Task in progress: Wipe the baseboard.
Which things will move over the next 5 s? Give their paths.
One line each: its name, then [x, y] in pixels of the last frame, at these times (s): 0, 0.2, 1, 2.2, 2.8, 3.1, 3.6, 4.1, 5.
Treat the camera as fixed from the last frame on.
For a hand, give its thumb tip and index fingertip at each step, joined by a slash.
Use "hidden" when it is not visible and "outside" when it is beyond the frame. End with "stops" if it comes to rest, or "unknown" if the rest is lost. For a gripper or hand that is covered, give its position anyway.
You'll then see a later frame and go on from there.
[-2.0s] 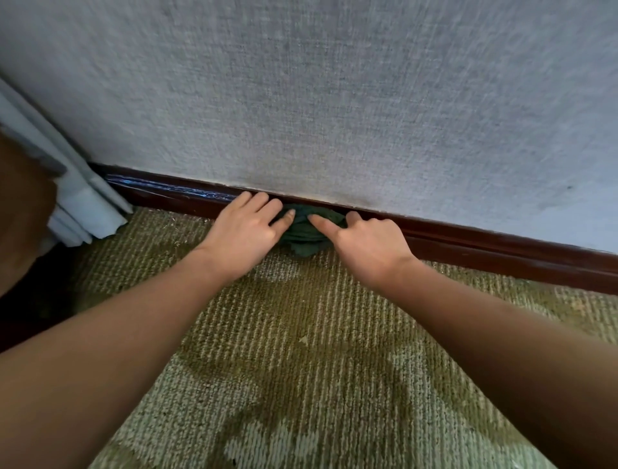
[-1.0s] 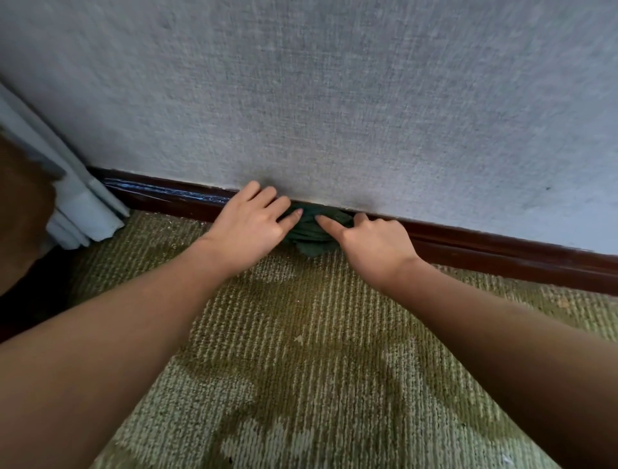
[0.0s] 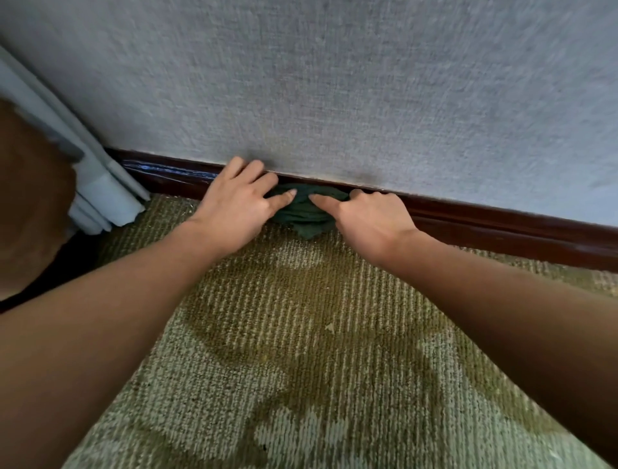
dark green cloth: [305, 209] [306, 208] [380, 222] [309, 209] [328, 213] [366, 218] [324, 201] [299, 206] [340, 213]
left hand: [260, 207]/[291, 181] [254, 212]/[282, 184] [320, 220]/[352, 196] [255, 200]/[283, 185] [281, 213]/[307, 188] [311, 219]/[341, 194] [270, 198]/[298, 170] [247, 211]/[275, 184] [285, 217]/[311, 189]
right hand: [337, 204]/[306, 174] [338, 205]/[308, 173] [417, 222]/[385, 184] [341, 208]/[309, 176] [365, 213]/[331, 176] [407, 222]/[368, 180] [358, 200]/[324, 161] [336, 208]/[296, 172] [378, 213]/[339, 176]

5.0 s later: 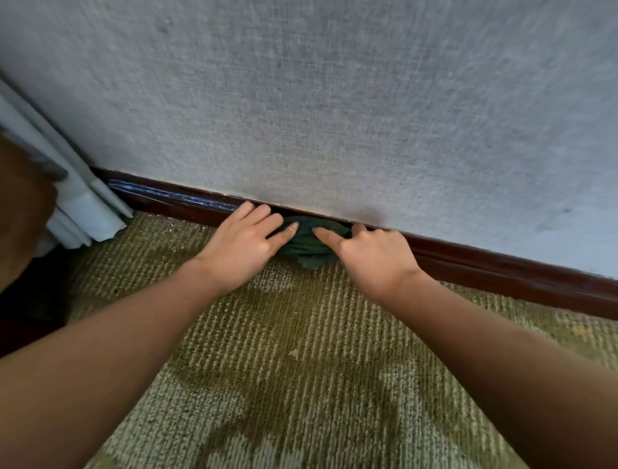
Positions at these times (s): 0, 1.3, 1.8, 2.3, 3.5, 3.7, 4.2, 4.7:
dark green cloth: [310, 241] [337, 250] [274, 235] [257, 229] [259, 231] [262, 232] [240, 227] [220, 223]
left hand: [258, 241]/[284, 216] [280, 260]/[313, 227] [230, 234]/[250, 214] [219, 213]/[242, 205] [218, 239]/[241, 213] [214, 238]/[240, 212] [195, 230]/[223, 209] [169, 225]/[201, 200]
right hand: [345, 243]/[309, 206] [371, 264]/[339, 219] [308, 239]/[274, 202] [291, 233]/[260, 196] [291, 236]/[259, 197] [293, 233]/[261, 197] [270, 226]/[240, 192] [249, 221]/[221, 187]

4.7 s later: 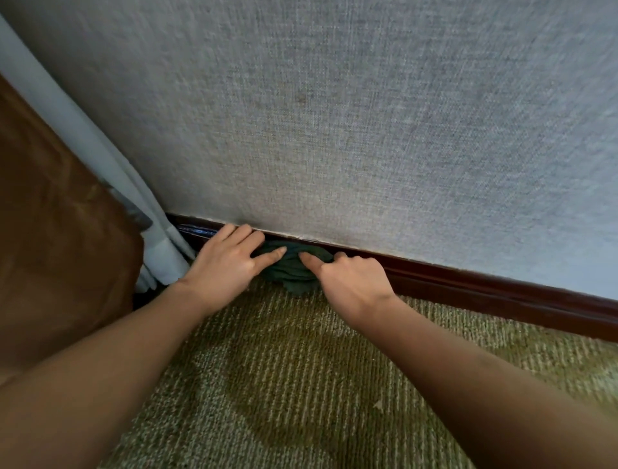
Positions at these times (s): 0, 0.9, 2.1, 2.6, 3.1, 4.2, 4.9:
dark green cloth: [293, 266] [316, 270] [260, 259] [269, 261] [226, 251] [267, 261] [230, 240]
left hand: [239, 269]/[272, 243] [276, 283]/[292, 257] [217, 264]/[240, 242] [232, 261]/[256, 244] [194, 252]/[215, 242] [228, 266]/[258, 227] [244, 272]/[216, 226]
right hand: [325, 264]/[296, 231] [344, 273]/[313, 237] [289, 268]/[257, 231] [303, 265]/[269, 231] [259, 254]/[231, 224] [304, 266]/[269, 230] [255, 256]/[231, 224]

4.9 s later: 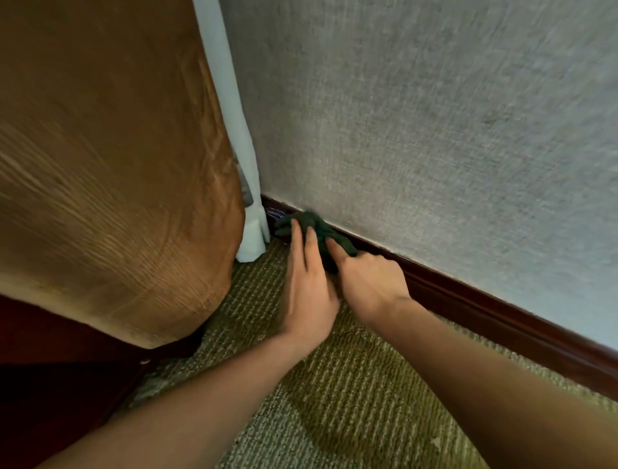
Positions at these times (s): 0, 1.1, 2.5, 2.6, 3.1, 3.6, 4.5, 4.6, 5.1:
dark green cloth: [320, 236] [291, 228] [299, 233] [308, 238] [349, 249] [314, 236] [301, 238] [309, 242] [358, 262]
left hand: [326, 271]/[311, 220] [276, 262]/[278, 216] [309, 275]/[283, 222] [316, 280]/[292, 225] [356, 293]/[329, 233] [326, 277]/[298, 218] [289, 264]/[284, 219] [297, 271]/[294, 222] [352, 304]/[343, 239]
right hand: [341, 258]/[324, 220] [317, 242]/[295, 205] [317, 241]/[298, 209] [327, 248]/[307, 213] [373, 265]/[350, 229] [334, 251]/[317, 221] [331, 248]/[306, 210] [343, 257]/[316, 214] [393, 282]/[365, 238]

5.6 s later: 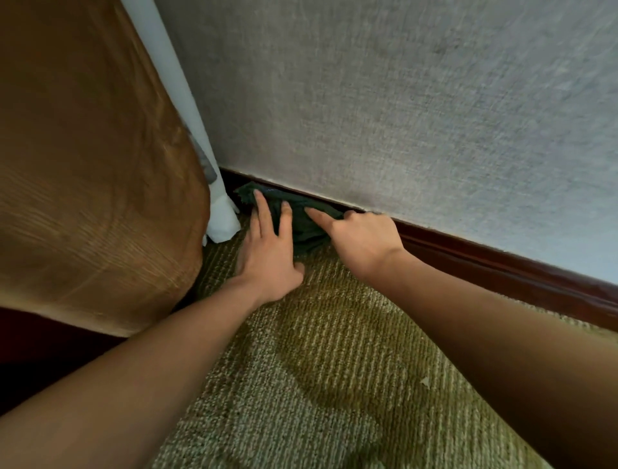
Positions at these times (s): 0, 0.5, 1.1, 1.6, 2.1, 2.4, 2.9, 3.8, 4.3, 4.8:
dark green cloth: [296, 215] [290, 207] [370, 235] [347, 229] [315, 217] [375, 226] [359, 223] [369, 234] [396, 236] [347, 226]
left hand: [302, 257]/[282, 194] [311, 241]/[279, 198] [373, 275]/[354, 214] [351, 273]/[329, 209] [328, 260]/[296, 201] [380, 268]/[353, 206] [373, 265]/[336, 205] [371, 267]/[348, 212] [421, 276]/[374, 222] [353, 256]/[331, 208]
right hand: [337, 223]/[301, 185] [315, 219]/[289, 184] [401, 249]/[373, 209] [385, 234]/[352, 200] [349, 224]/[316, 191] [411, 243]/[384, 203] [394, 232]/[363, 197] [402, 247]/[370, 208] [424, 253]/[398, 215] [379, 239]/[350, 201]

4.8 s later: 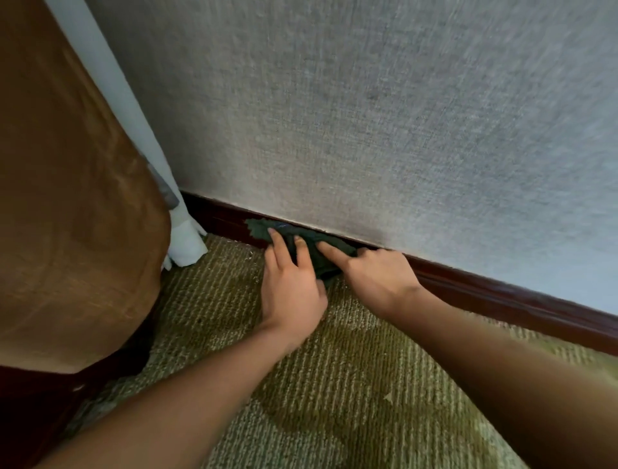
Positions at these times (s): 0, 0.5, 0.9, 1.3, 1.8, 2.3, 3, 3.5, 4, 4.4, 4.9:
dark green cloth: [310, 247] [361, 266] [421, 285] [448, 296] [486, 306] [529, 320] [554, 327] [550, 325] [548, 325] [585, 336] [600, 345]
left hand: [317, 276]/[295, 230] [348, 294]/[345, 251] [404, 311]/[403, 260] [426, 321]/[429, 268] [459, 330]/[463, 279] [481, 334]/[511, 289] [499, 333]/[545, 302] [500, 334]/[545, 298] [482, 342]/[522, 305] [539, 328]/[543, 317] [529, 334]/[557, 335]
right hand: [341, 258]/[311, 223] [399, 274]/[367, 240] [463, 292]/[430, 257] [487, 300]/[461, 264] [526, 310]/[501, 274] [569, 325]/[545, 288] [591, 330]/[566, 293] [589, 331]/[565, 295] [592, 334]/[567, 297] outside/[598, 308] outside/[602, 312]

